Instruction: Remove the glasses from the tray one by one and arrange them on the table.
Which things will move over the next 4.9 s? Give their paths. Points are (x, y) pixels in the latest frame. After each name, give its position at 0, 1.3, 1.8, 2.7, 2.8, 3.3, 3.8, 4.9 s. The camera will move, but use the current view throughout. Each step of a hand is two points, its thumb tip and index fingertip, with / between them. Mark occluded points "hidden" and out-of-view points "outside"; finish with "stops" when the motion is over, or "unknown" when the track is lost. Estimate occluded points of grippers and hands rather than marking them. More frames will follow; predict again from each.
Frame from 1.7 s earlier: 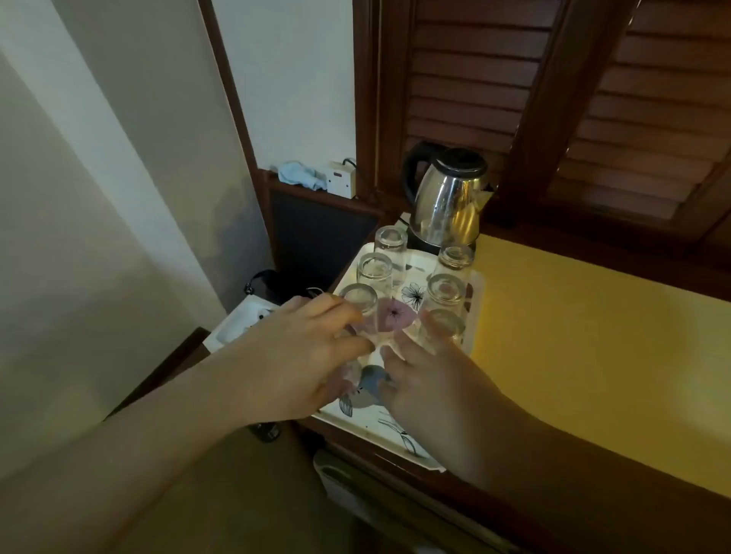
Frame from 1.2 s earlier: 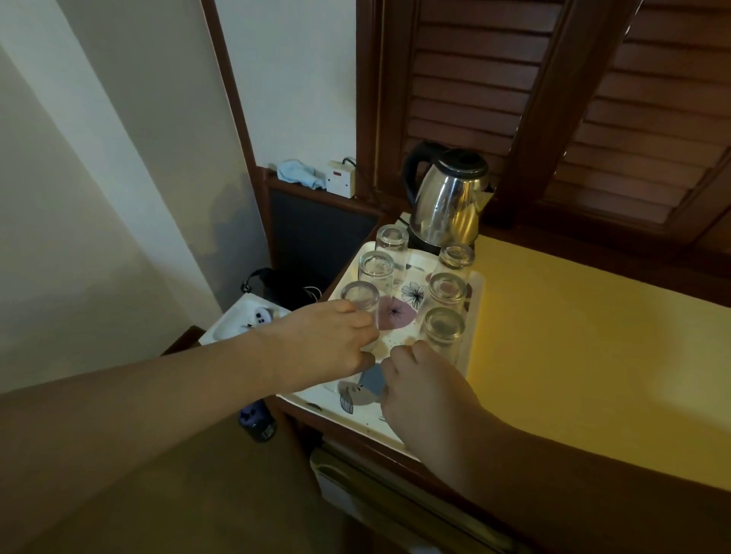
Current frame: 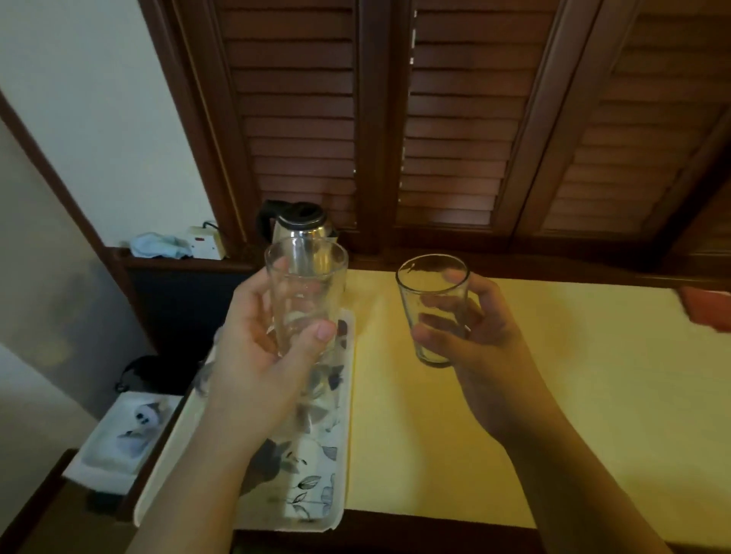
clear drinking glass: (306, 297) (542, 323) (544, 327) (542, 324) (545, 324) hidden hidden (568, 324)
clear drinking glass: (434, 308) (653, 328) (648, 326) (642, 322) (650, 319) (644, 320) stops
left hand: (330, 329)/(293, 267) (626, 337)/(580, 303) (623, 338)/(580, 306) (617, 337)/(568, 307) (619, 337)/(564, 302) (578, 309)/(515, 252) (345, 424)/(283, 353) (207, 409)/(253, 375)
right hand: (421, 340)/(441, 282) (632, 342)/(653, 309) (627, 341)/(652, 308) (623, 341)/(642, 303) (632, 332)/(657, 289) (595, 293)/(586, 238) (380, 387)/(348, 327) (299, 405)/(288, 386)

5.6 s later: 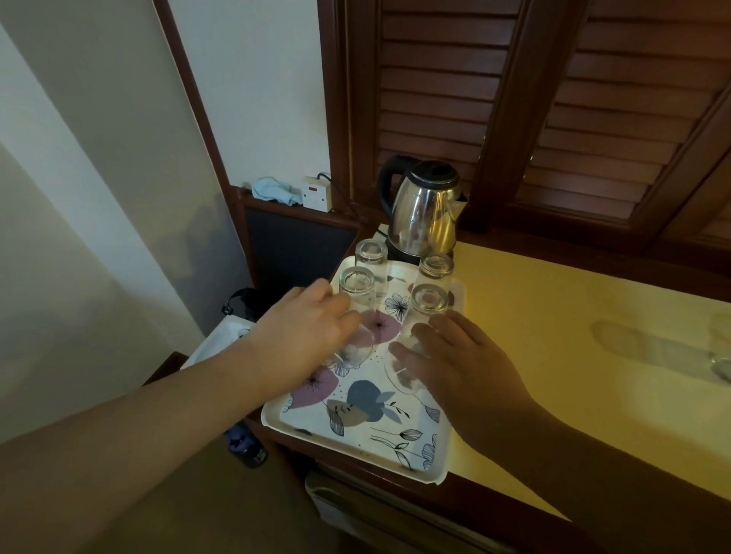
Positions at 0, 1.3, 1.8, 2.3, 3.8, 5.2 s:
clear drinking glass: (348, 340) (625, 322) (645, 312) (627, 308) (624, 317) (624, 317)
clear drinking glass: (411, 361) (705, 361) (704, 334) (694, 326) (695, 333) (695, 333)
left hand: (322, 343)/(360, 311) (650, 359)/(613, 302) (674, 340)/(633, 296) (653, 333)/(617, 294) (655, 355)/(596, 298) (347, 304)/(364, 297)
right hand: (442, 384)/(411, 342) (662, 379)/(713, 329) (669, 350)/(705, 315) (660, 341)/(701, 307) (674, 358)/outside (415, 331)/(387, 302)

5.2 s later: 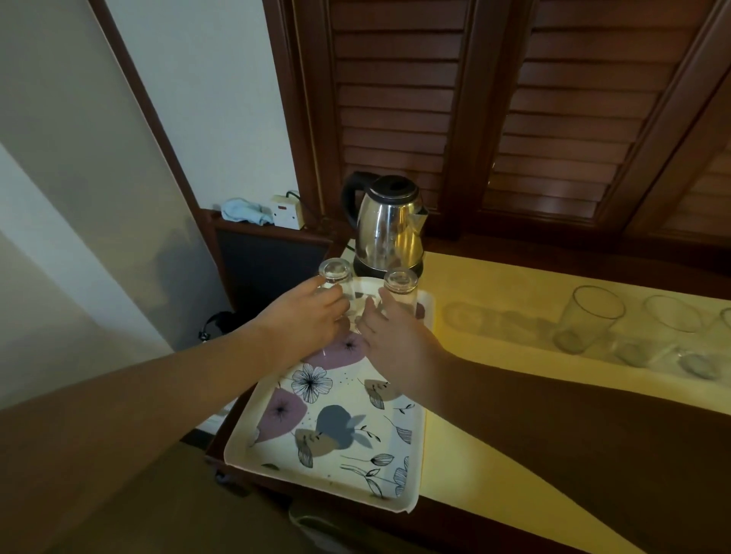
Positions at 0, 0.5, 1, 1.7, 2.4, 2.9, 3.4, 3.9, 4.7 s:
clear drinking glass: hidden (313, 320) (339, 331) (601, 361) outside outside outside outside outside
clear drinking glass: hidden (389, 341) (480, 351) outside outside outside outside outside outside
left hand: (313, 327)/(330, 318) (279, 335)/(306, 297) (354, 358)/(325, 325) (631, 400)/(602, 348) outside outside outside outside (515, 338)/(478, 297)
right hand: (383, 350)/(354, 322) (413, 354)/(388, 316) (457, 363)/(498, 322) (706, 414)/(730, 370) outside outside outside outside (581, 325)/(578, 247)

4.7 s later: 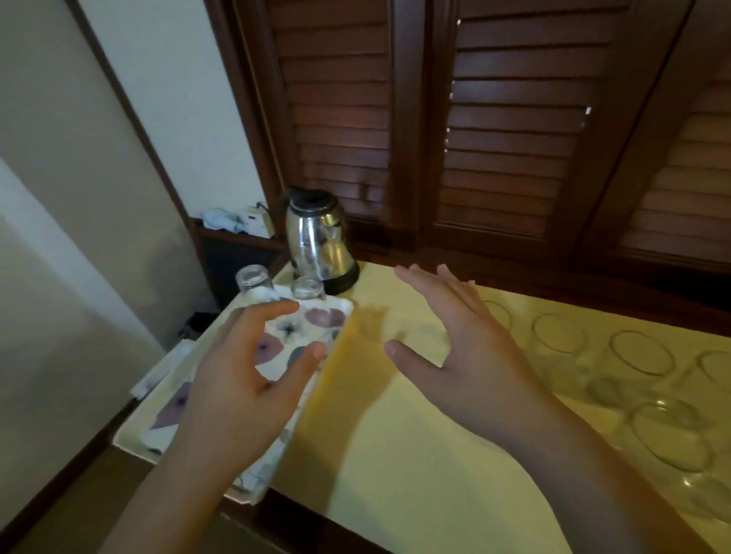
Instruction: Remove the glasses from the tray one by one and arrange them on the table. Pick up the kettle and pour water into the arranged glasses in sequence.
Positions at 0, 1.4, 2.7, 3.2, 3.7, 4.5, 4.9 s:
clear drinking glass: (257, 286) hidden (434, 354) (473, 382) (484, 387) stops
clear drinking glass: (310, 299) hidden (531, 391) (552, 409) (563, 414) (552, 409) (552, 409)
left hand: (319, 344)/(298, 305) (258, 300)/(282, 283) (460, 388)/(431, 340) (502, 414)/(466, 368) (512, 421)/(474, 372) (441, 295)/(397, 248) (292, 192)/(275, 185)
right hand: (389, 337)/(396, 263) (313, 311)/(310, 295) (489, 405)/(549, 378) (514, 421)/(563, 400) (526, 425)/(572, 400) (475, 298)/(526, 249) (336, 278)/(358, 247)

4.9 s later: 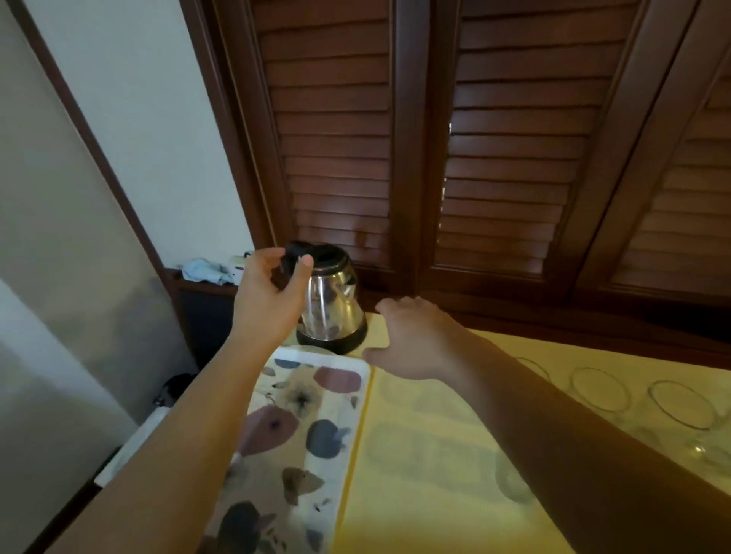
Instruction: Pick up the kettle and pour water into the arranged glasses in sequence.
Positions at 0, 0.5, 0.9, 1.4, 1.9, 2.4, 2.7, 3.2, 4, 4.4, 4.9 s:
steel electric kettle with black handle: (328, 296) (326, 293) (325, 291) (331, 253) (367, 302) (400, 357) (415, 367) (435, 363) stops
left hand: (308, 257)/(285, 248) (285, 229)/(298, 247) (303, 220)/(298, 256) (288, 172)/(282, 227) (319, 214)/(304, 260) (369, 269)/(350, 304) (397, 279)/(374, 311) (430, 270)/(403, 309) (439, 268)/(407, 306) (439, 263)/(405, 304) (448, 263)/(409, 305)
right hand: (362, 349)/(378, 308) (294, 320)/(365, 294) (288, 319)/(346, 285) (299, 287)/(347, 241) (353, 350)/(402, 283) (377, 395)/(430, 333) (395, 402)/(445, 344) (417, 395)/(464, 344) (422, 393)/(472, 343) stops

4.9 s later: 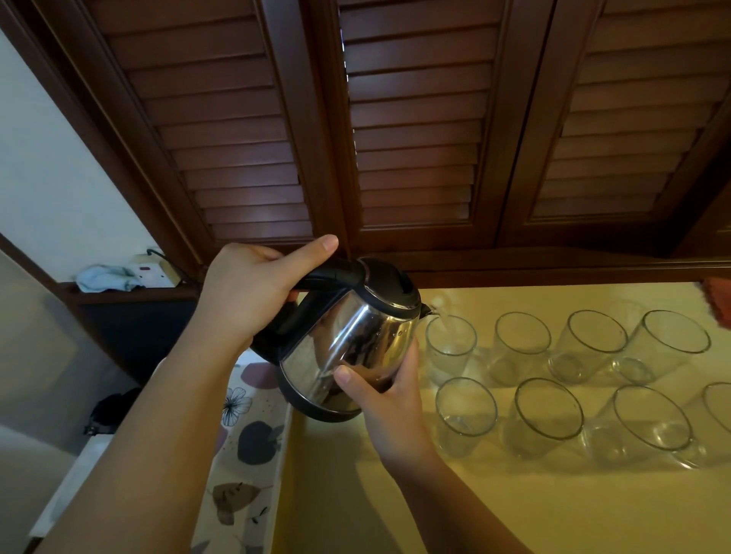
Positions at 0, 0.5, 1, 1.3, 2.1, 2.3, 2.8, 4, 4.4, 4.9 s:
steel electric kettle with black handle: (349, 340) (349, 346) (350, 354) (349, 355) (328, 420) (317, 449) (341, 457) (349, 457) (345, 461) (347, 469)
left hand: (331, 234)/(304, 288) (326, 237)/(300, 291) (330, 246)/(304, 298) (328, 247)/(302, 300) (257, 324)/(247, 366) (263, 336)/(243, 391) (299, 330)/(284, 393) (317, 322)/(279, 385) (319, 322)/(275, 380) (328, 314)/(280, 393)
right hand: (335, 379)/(381, 314) (334, 384)/(379, 318) (338, 393)/(380, 329) (337, 392)/(379, 328) (304, 481)/(365, 373) (291, 511)/(359, 395) (321, 510)/(383, 403) (329, 517)/(376, 409) (326, 525)/(372, 406) (328, 533)/(373, 409)

